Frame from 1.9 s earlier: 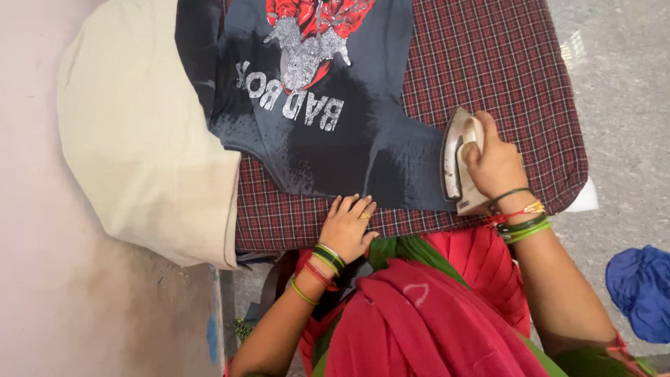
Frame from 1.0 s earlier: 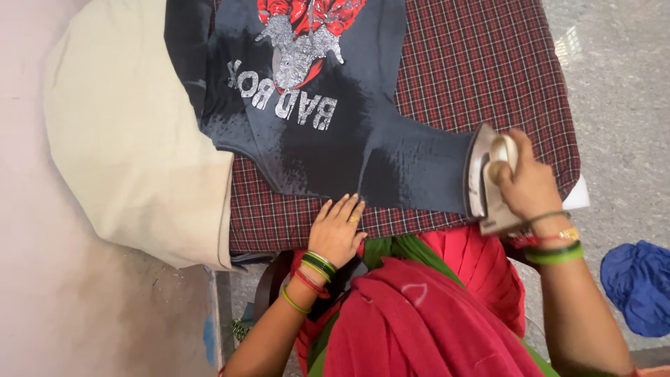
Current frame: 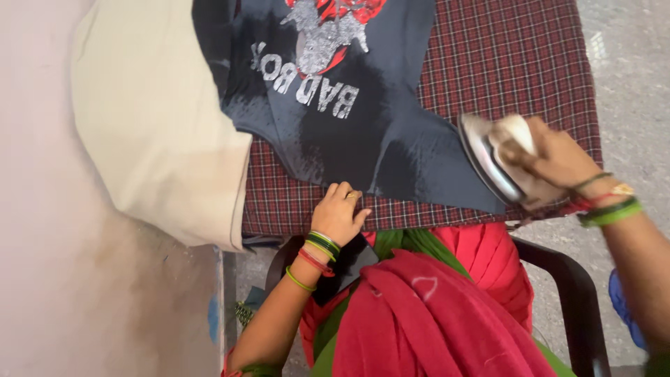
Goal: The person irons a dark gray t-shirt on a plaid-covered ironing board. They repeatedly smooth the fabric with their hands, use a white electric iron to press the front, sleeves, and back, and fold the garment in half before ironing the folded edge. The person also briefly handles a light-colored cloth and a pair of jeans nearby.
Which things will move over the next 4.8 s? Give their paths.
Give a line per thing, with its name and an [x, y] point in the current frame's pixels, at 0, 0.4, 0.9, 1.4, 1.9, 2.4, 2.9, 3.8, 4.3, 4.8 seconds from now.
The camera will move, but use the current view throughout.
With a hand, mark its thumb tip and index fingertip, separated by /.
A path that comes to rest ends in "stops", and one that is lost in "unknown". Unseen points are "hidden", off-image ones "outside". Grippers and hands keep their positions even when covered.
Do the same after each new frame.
white electric iron: [505, 159] [451, 166] [335, 173] [335, 184] [404, 91] [385, 138] [379, 57] [338, 78] [390, 159] [379, 89]
dark gray printed t-shirt: [327, 79] [329, 87] [329, 87] [325, 84] [327, 77] [326, 60] [324, 54] [329, 56] [324, 60] [326, 65]
left hand: [368, 209]/[358, 195] [274, 177]/[272, 175] [291, 184]/[291, 181] [288, 190]/[287, 186] [287, 190]/[287, 187] [368, 177]/[345, 140] [369, 183]/[344, 136] [367, 179]/[321, 138] [368, 184]/[320, 141] [368, 192]/[323, 141]
right hand: [508, 151]/[524, 136] [463, 172]/[470, 146] [336, 172]/[339, 155] [340, 181]/[336, 162] [403, 78]/[419, 59] [380, 125]/[379, 104] [375, 28]/[385, 17] [324, 50]/[338, 46] [386, 151]/[395, 132] [370, 60]/[384, 58]

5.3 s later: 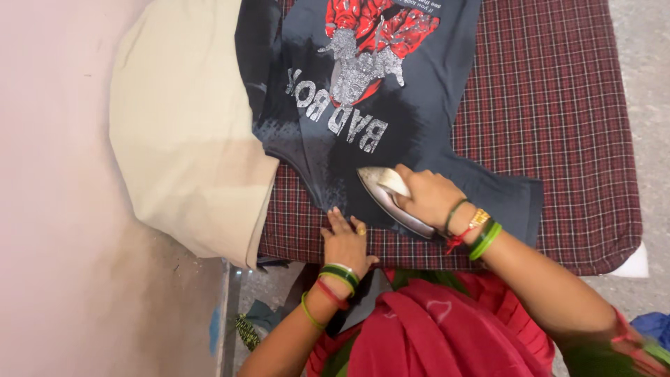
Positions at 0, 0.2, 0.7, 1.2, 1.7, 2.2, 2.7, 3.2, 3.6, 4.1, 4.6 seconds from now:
white electric iron: [396, 198] [377, 172] [394, 198] [393, 190] [451, 212] [459, 147] [498, 202] [574, 149] [552, 158] [569, 170] [597, 166]
dark gray printed t-shirt: [362, 96] [364, 94] [368, 98] [365, 95] [368, 92] [363, 96] [359, 99] [363, 93] [334, 108] [333, 103] [357, 124]
left hand: [375, 258]/[351, 215] [376, 254]/[354, 212] [370, 252]/[358, 213] [362, 247]/[357, 214] [363, 250]/[355, 213] [369, 249]/[355, 212] [378, 226]/[383, 208] [347, 208]/[352, 199] [243, 216]/[251, 203] [356, 176]/[345, 163] [349, 235]/[360, 226]
right hand: [395, 194]/[397, 175] [375, 167]/[382, 150] [394, 195]/[394, 178] [394, 189]/[395, 173] [448, 208]/[451, 188] [455, 133]/[466, 115] [492, 190]/[504, 165] [593, 140]/[587, 140] [564, 164]/[564, 191] [582, 149]/[593, 152] [421, 153]/[414, 138]

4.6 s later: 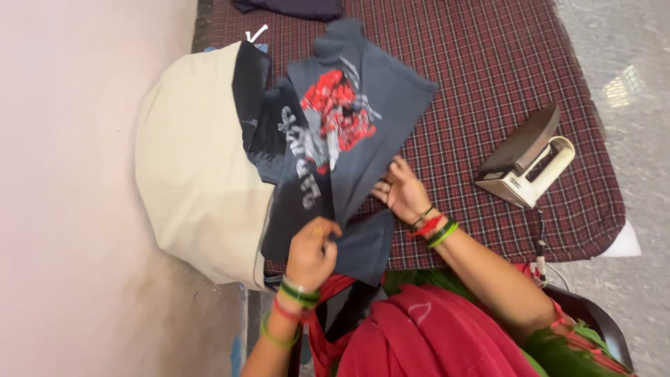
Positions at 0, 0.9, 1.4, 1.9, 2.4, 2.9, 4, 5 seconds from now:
white electric iron: [526, 162] [526, 162] [526, 162] [526, 162] [526, 162] [526, 162] [509, 162] [496, 206]
dark gray printed t-shirt: [330, 147] [319, 169] [320, 177] [333, 205] [343, 59] [326, 25] [340, 107] [342, 97]
left hand: [328, 242]/[335, 233] [261, 274]/[258, 261] [230, 281]/[231, 263] [146, 284]/[140, 280] [136, 15]/outside [172, 112]/[183, 84] [309, 211]/[315, 196] [301, 213]/[307, 197]
right hand: [394, 166]/[388, 154] [412, 160]/[418, 149] [450, 152]/[455, 148] [625, 176]/[627, 177] outside [549, 23]/[546, 14] [528, 175]/[538, 154] [475, 138]/[482, 122]

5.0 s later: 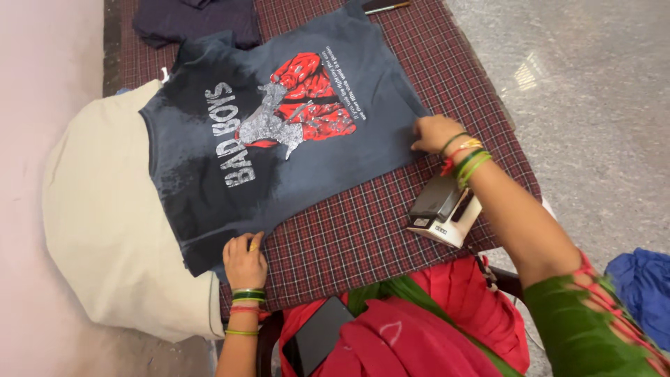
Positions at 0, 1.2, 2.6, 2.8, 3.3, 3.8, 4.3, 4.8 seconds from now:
white electric iron: [446, 207] [446, 203] [292, 159] [319, 168] [340, 130] [390, 135] [423, 153] [419, 131]
left hand: [259, 249]/[262, 231] [283, 243]/[269, 225] [281, 227]/[268, 222] [281, 226]/[268, 222] [280, 226]/[268, 223] [282, 231]/[270, 212] stops
right hand: [416, 146]/[420, 130] [475, 189]/[484, 180] [287, 142]/[282, 114] [315, 152]/[309, 120] [341, 114]/[342, 83] [392, 122]/[397, 86] [425, 140]/[429, 103] [423, 118]/[430, 82]

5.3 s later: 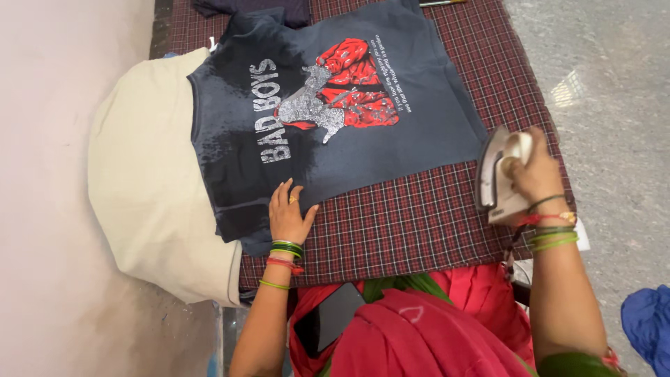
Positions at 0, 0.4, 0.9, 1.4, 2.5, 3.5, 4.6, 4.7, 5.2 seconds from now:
white electric iron: [504, 175] [521, 168] [517, 174] [522, 175] stops
dark gray printed t-shirt: [319, 110] [320, 109] [316, 108] [319, 113] [332, 122] [333, 120] [334, 119] [336, 124] [342, 154]
left hand: [315, 206]/[299, 187] [315, 207]/[300, 186] [247, 200]/[225, 194] [233, 211]/[223, 215] [182, 171]/[168, 156] [239, 167]/[252, 144] [211, 205]/[215, 197] [203, 240]/[212, 230] [185, 269]/[204, 256]
right hand: [514, 162]/[536, 127] [530, 155]/[553, 121] [520, 157]/[535, 128] [459, 150]/[456, 137] [488, 92]/[482, 87] [463, 132]/[457, 115] [488, 152]/[480, 149] [502, 169]/[493, 167] [511, 180]/[502, 180]

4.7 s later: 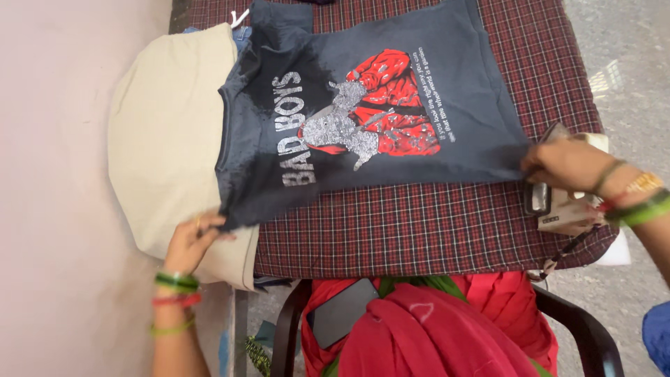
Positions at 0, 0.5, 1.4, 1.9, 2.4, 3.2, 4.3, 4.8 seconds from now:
white electric iron: [563, 194] [563, 194] [563, 194] [563, 194] [563, 194] [563, 194] [567, 171] [565, 165]
dark gray printed t-shirt: [358, 115] [364, 149] [362, 96] [358, 93] [364, 97] [376, 108] [406, 138] [401, 141]
left hand: [216, 229]/[225, 219] [198, 257]/[217, 245] [175, 67]/[164, 51] [240, 146]/[218, 121] [232, 173]/[228, 155] [257, 185]/[228, 158] [289, 149]/[301, 126] [265, 94]/[239, 67]
right hand: [534, 173]/[524, 169] [545, 186]/[534, 185] [530, 4]/outside [503, 129]/[495, 100] [546, 105]/[549, 104] [535, 50]/[548, 30] [611, 172]/[611, 146] [606, 164]/[598, 149]

